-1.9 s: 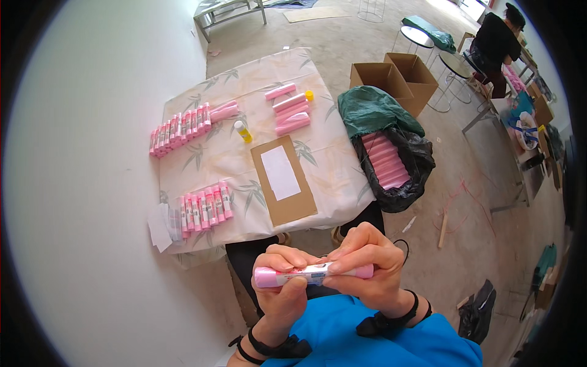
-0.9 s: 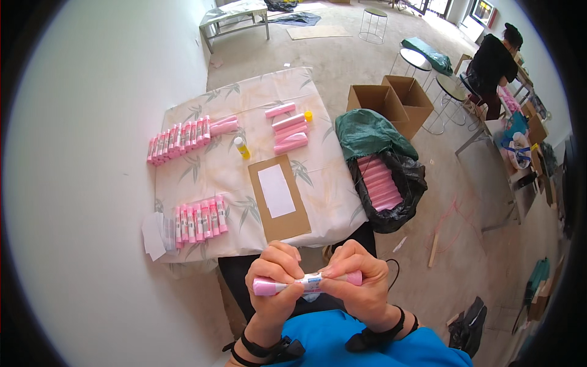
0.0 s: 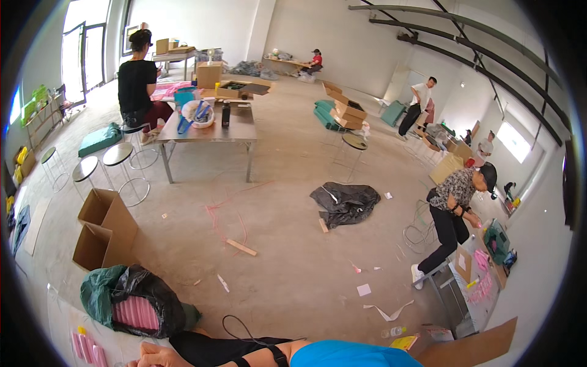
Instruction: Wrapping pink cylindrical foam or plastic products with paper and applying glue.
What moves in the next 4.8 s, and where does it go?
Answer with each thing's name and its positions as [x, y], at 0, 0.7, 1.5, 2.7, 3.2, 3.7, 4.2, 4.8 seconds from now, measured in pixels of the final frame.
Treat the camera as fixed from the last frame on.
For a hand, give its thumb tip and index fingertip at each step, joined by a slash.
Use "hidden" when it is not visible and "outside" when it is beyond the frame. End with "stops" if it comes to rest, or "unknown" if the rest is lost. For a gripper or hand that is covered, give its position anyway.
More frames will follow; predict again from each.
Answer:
pink roll with printed label: hidden hidden [150, 352] outside outside hidden hidden hidden
left hand: outside [126, 362]/[134, 352] [150, 358]/[161, 357] outside outside [159, 362]/[179, 358] [168, 361]/[184, 357] [178, 366]/[188, 361]

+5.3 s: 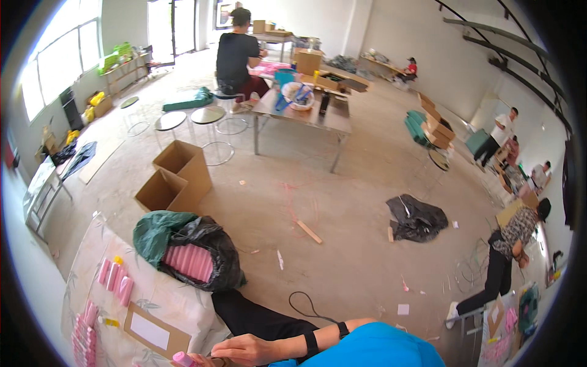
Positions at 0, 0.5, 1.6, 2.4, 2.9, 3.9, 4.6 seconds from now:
pink roll with printed label: [184, 361] hidden outside outside outside outside outside
left hand: [184, 362]/[194, 356] outside outside outside outside outside outside
right hand: [227, 359]/[216, 354] outside outside outside outside outside outside

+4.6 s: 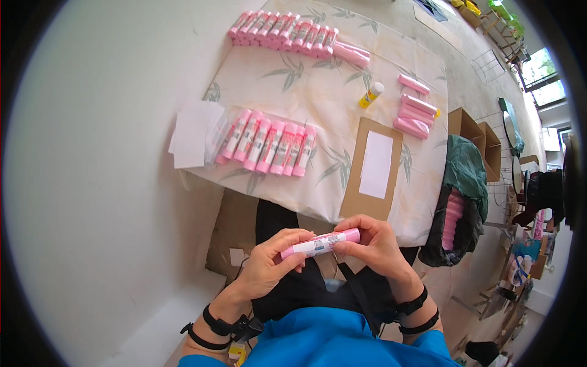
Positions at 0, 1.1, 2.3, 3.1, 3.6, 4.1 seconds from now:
pink roll with printed label: [320, 244] [308, 152] stops
pink plastic roll: [412, 128] [412, 128] [389, 253] [383, 253] [378, 244] [368, 218]
left hand: [305, 256]/[312, 238] [322, 195]/[323, 181] [375, 259]/[374, 243] [365, 254]/[363, 244] [359, 240]/[364, 236] [354, 216]/[360, 205]
right hand: [336, 246]/[337, 232] [420, 145]/[419, 138] [402, 266]/[407, 251] [390, 269]/[394, 262] [389, 246]/[392, 234] [380, 228]/[380, 218]

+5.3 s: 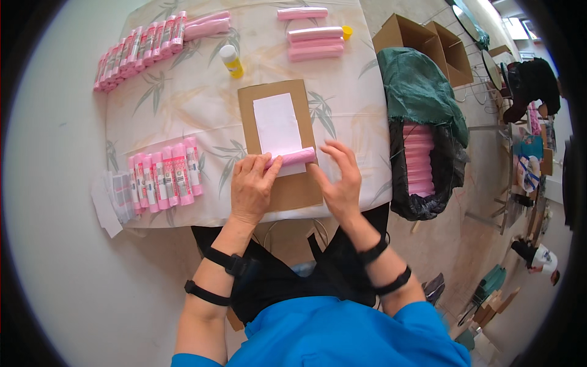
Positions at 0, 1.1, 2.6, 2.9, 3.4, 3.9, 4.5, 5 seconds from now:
left hand: [270, 175]/[279, 158] [267, 166]/[281, 156] [269, 163]/[283, 156] [268, 164]/[282, 157] [275, 169]/[281, 155] [276, 159]/[278, 154] [276, 154]/[277, 147] [262, 153]/[261, 133]

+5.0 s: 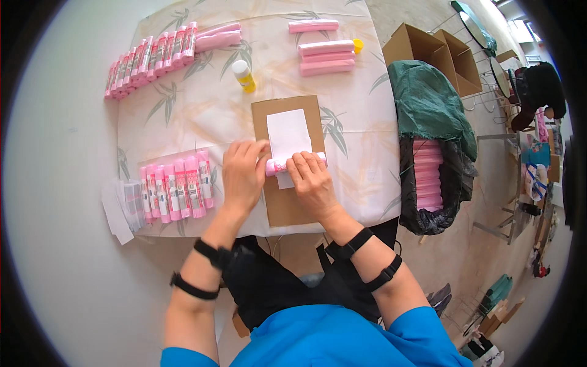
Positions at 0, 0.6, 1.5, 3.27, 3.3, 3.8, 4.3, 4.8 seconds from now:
pink plastic roll: [296, 163] [293, 160] [297, 145] [300, 311] [301, 311] [322, 319] stops
white paper label: [290, 142] [288, 140] [290, 142] [297, 307] [298, 308] [322, 328] stops
left hand: [273, 169]/[272, 149] [278, 168]/[277, 156] [311, 206]/[300, 181] [276, 311]/[278, 304] [278, 311]/[279, 304] [302, 322]/[300, 313] [299, 318]/[298, 306] [305, 319]/[299, 308]
right hand: [294, 176]/[293, 160] [292, 169]/[291, 156] [294, 149]/[294, 140] [333, 324]/[386, 307] [332, 330]/[376, 286] [343, 316]/[346, 289] stops

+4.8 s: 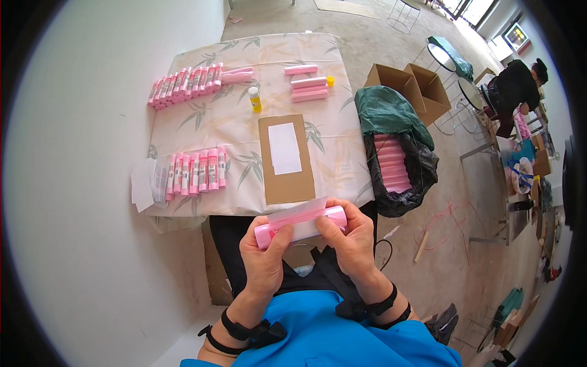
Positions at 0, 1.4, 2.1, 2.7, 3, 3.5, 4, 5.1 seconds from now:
pink plastic roll: [301, 227] [298, 223] [307, 231] [309, 242] [311, 243] [313, 252] [313, 250] [291, 165]
white paper label: [299, 220] [295, 211] [300, 224] [303, 240] [306, 234] [307, 240] [308, 237] [289, 156]
left hand: [287, 225]/[283, 218] [281, 219]/[277, 225] [273, 231]/[283, 227] [291, 257]/[287, 236] [281, 244]/[295, 235] [299, 242]/[301, 235] [277, 217]/[287, 212] [275, 160]/[267, 153]
right hand: [319, 220]/[318, 202] [300, 240]/[294, 227] [299, 238]/[288, 235] [301, 251]/[294, 245] [305, 250]/[296, 247] [307, 259]/[300, 253] [307, 260]/[303, 252] [290, 175]/[286, 165]

